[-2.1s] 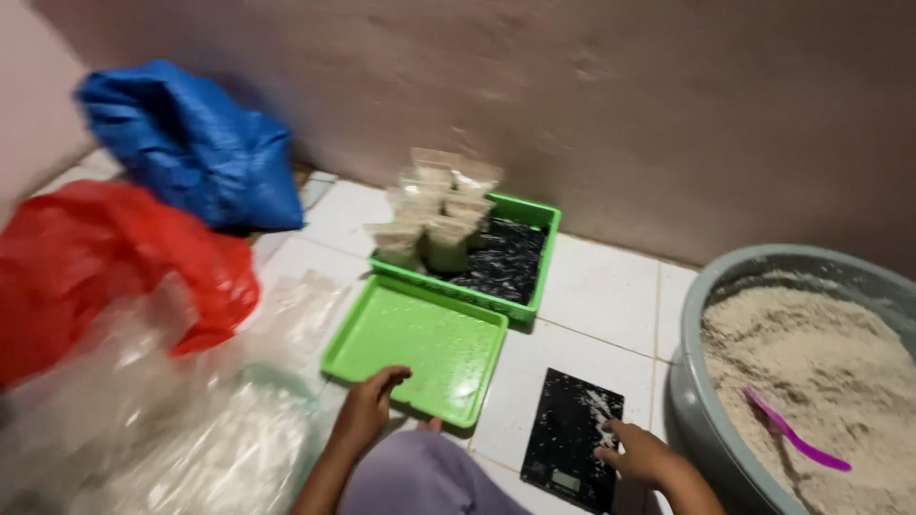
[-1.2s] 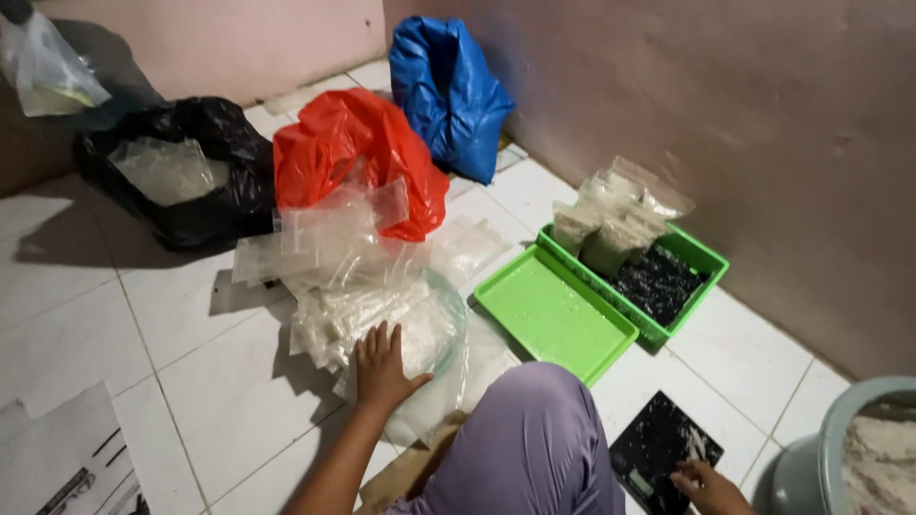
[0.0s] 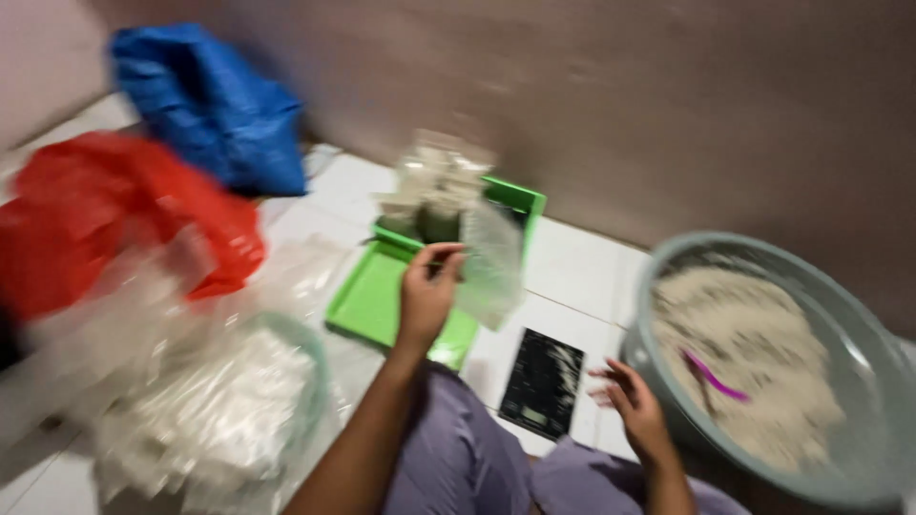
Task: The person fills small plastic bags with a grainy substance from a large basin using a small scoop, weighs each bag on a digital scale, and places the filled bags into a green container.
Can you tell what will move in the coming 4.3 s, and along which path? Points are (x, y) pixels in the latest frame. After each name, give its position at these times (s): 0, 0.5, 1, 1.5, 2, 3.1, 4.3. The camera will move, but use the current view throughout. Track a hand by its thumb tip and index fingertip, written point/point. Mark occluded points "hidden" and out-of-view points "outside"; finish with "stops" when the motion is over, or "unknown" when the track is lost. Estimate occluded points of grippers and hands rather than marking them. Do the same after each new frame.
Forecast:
small clear plastic bag: (490, 263) (606, 393) (577, 377) (580, 380) (599, 397) (623, 348) (609, 347)
left hand: (425, 277)/(421, 263) (580, 377)/(557, 332) (603, 416)/(564, 326) (580, 415)/(585, 339) (592, 436)/(611, 360) (638, 385)/(620, 324) (626, 372)/(606, 320)
right hand: (601, 440)/(605, 413) (626, 407)/(628, 400) (582, 410)/(584, 406) (620, 398)/(616, 385) (627, 389)/(626, 391) (725, 411)/(728, 419) (723, 370)/(712, 377)

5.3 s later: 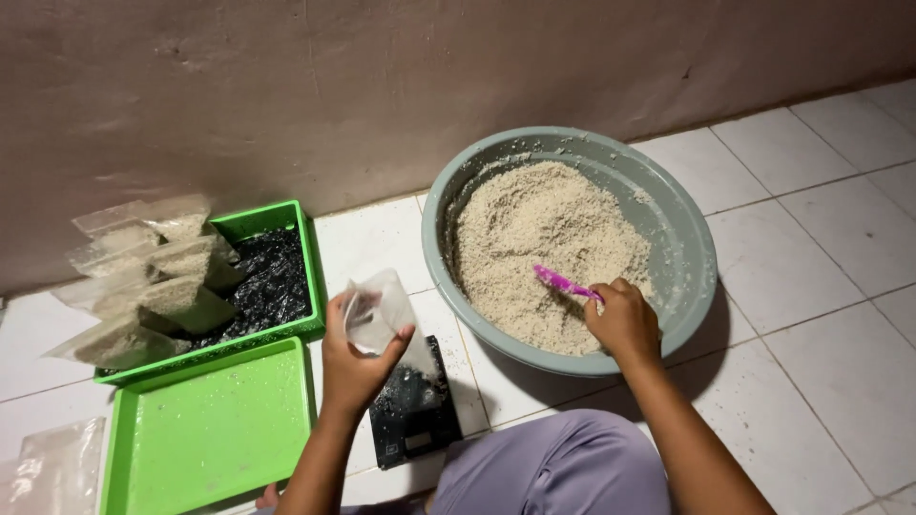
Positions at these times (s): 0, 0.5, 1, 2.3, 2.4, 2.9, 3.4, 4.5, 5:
small clear plastic bag: (386, 322) (500, 245) (501, 245) (508, 252) stops
pink plastic scoop: (567, 283) (570, 267) (562, 286) (554, 208) (551, 212) (518, 223) (592, 211) (587, 200) (537, 219)
left hand: (415, 330)/(365, 293) (521, 273)/(486, 220) (520, 268)/(483, 224) (526, 271)/(488, 233) (526, 272)/(488, 233) (522, 279)/(487, 238) stops
right hand: (592, 304)/(593, 297) (599, 300)/(598, 290) (584, 304)/(584, 310) (588, 206)/(590, 211) (581, 207)/(584, 211) (557, 212)/(554, 224) (620, 221)/(629, 226) (626, 202)/(626, 212) (573, 211)/(577, 221)

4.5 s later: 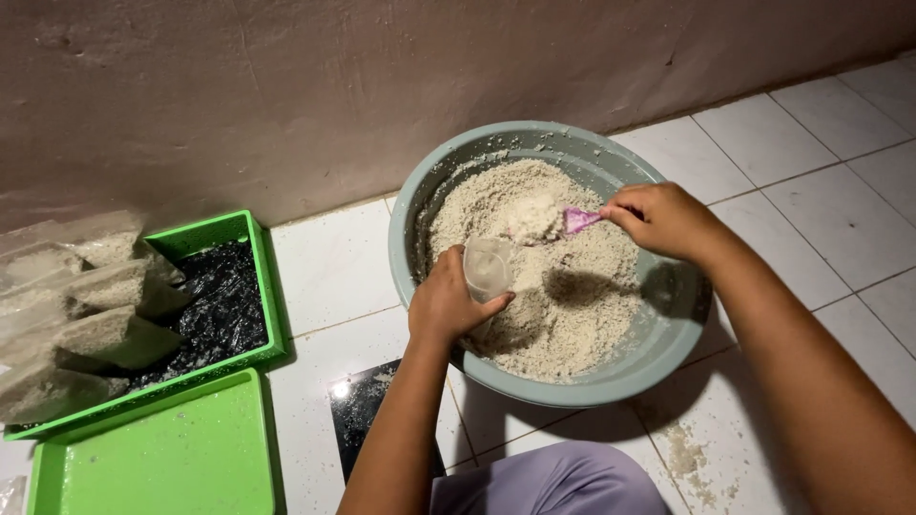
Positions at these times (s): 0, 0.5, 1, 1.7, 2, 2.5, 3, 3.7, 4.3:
pink plastic scoop: (570, 219) (515, 241) (542, 218) (560, 278) (564, 283) (572, 222) (502, 244) (578, 300) (555, 287)
right hand: (612, 217)/(613, 228) (554, 228)/(559, 238) (598, 215)/(605, 219) (572, 287)/(576, 291) (591, 284)/(592, 293) (613, 222)/(612, 228) (543, 240)/(550, 250) (626, 295)/(622, 297) (587, 287)/(583, 294)

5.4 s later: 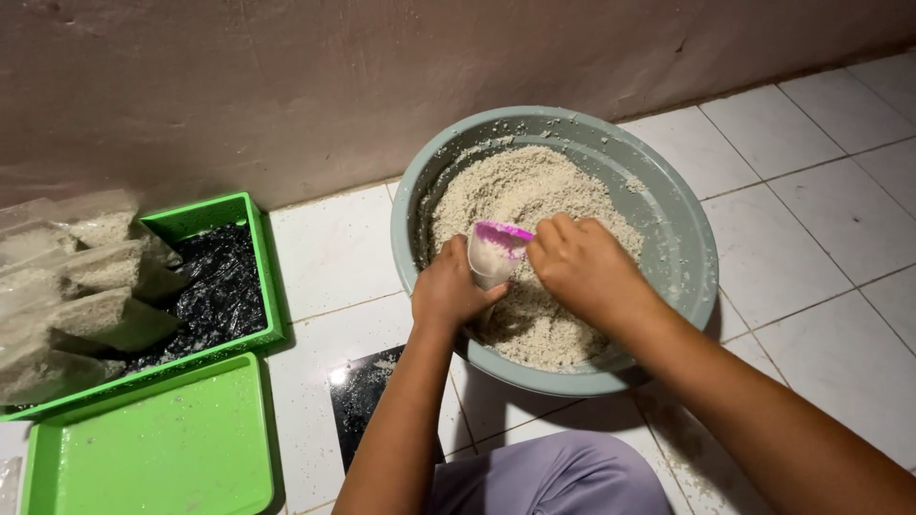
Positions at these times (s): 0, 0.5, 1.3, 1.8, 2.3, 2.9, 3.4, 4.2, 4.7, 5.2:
small clear plastic bag: (490, 260) (490, 257) (494, 258) (492, 257) (489, 257) (488, 257) (489, 257) (484, 263) (475, 268) (421, 222)
pink plastic scoop: (505, 236) (557, 227) (543, 252) (543, 223) (516, 230) (569, 222) (537, 208) (534, 318) (534, 328) (532, 329)
left hand: (502, 292)/(461, 248) (501, 294)/(460, 248) (503, 293)/(462, 248) (501, 295)/(461, 247) (498, 293)/(458, 249) (497, 294)/(459, 248) (496, 293)/(460, 248) (494, 291)/(463, 246) (489, 281)/(454, 245) (443, 225)/(391, 185)
right hand: (559, 247)/(558, 248) (599, 241)/(598, 240) (588, 254)/(588, 261) (586, 223)/(589, 234) (573, 246)/(566, 247) (614, 242)/(617, 234) (582, 215)/(587, 208) (551, 327)/(557, 330) (540, 324)/(555, 315) (552, 323)/(566, 325)

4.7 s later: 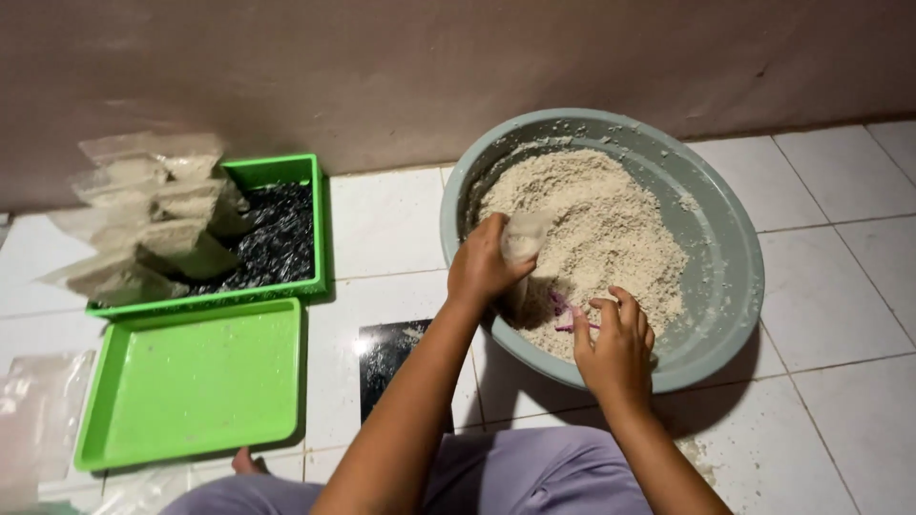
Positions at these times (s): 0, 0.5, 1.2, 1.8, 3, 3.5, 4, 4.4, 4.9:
small clear plastic bag: (522, 250) (487, 192) (324, 359) (315, 355) (318, 365) (367, 351) (391, 347) stops
left hand: (533, 265)/(507, 226) (507, 196)/(468, 152) (340, 373)/(334, 327) (326, 334)/(316, 309) (308, 350)/(295, 357) (363, 327)/(351, 333) (381, 329)/(368, 338) (385, 332)/(374, 340) (385, 324)/(364, 346)
right hand: (576, 313)/(593, 307) (587, 315)/(601, 320) (362, 363)/(356, 343) (355, 363)/(343, 353) (349, 367)/(344, 369) (402, 341)/(407, 339) (426, 333)/(429, 332) (427, 340)/(429, 337) (422, 347)/(420, 334)

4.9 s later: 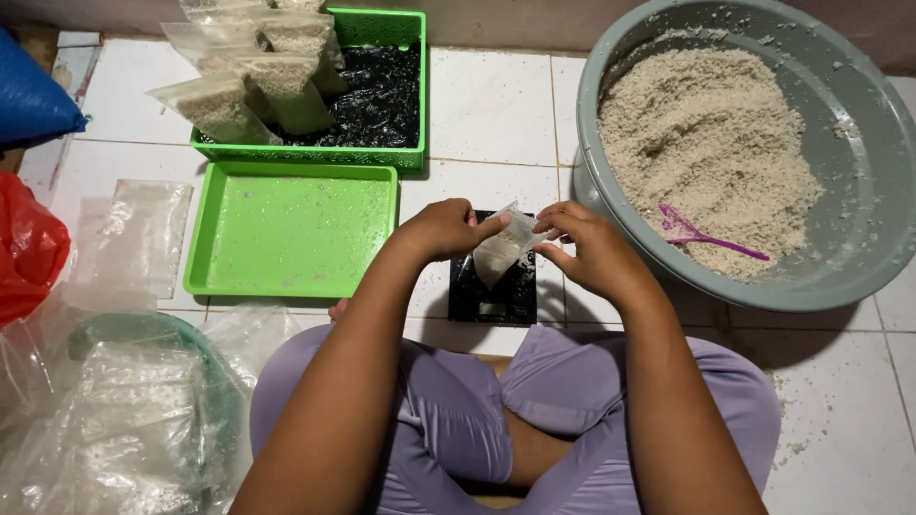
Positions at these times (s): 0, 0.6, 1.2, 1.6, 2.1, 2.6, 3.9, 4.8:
pink plastic scoop: (706, 237) (706, 237) (706, 237) (706, 237) (706, 237) (706, 237) (721, 214) (715, 198)
left hand: (504, 221)/(470, 243) (419, 208)/(406, 170) (491, 222)/(471, 227) (490, 220)/(483, 226) (445, 215)/(429, 224) (434, 231)/(420, 204) (426, 242)/(410, 232) (430, 241)/(411, 234)
right hand: (541, 251)/(540, 238) (567, 230)/(564, 210) (545, 247)/(541, 226) (546, 228)/(543, 224) (556, 226)/(558, 214) (734, 218)/(755, 216) (746, 236)/(738, 244) (735, 224)/(726, 217)

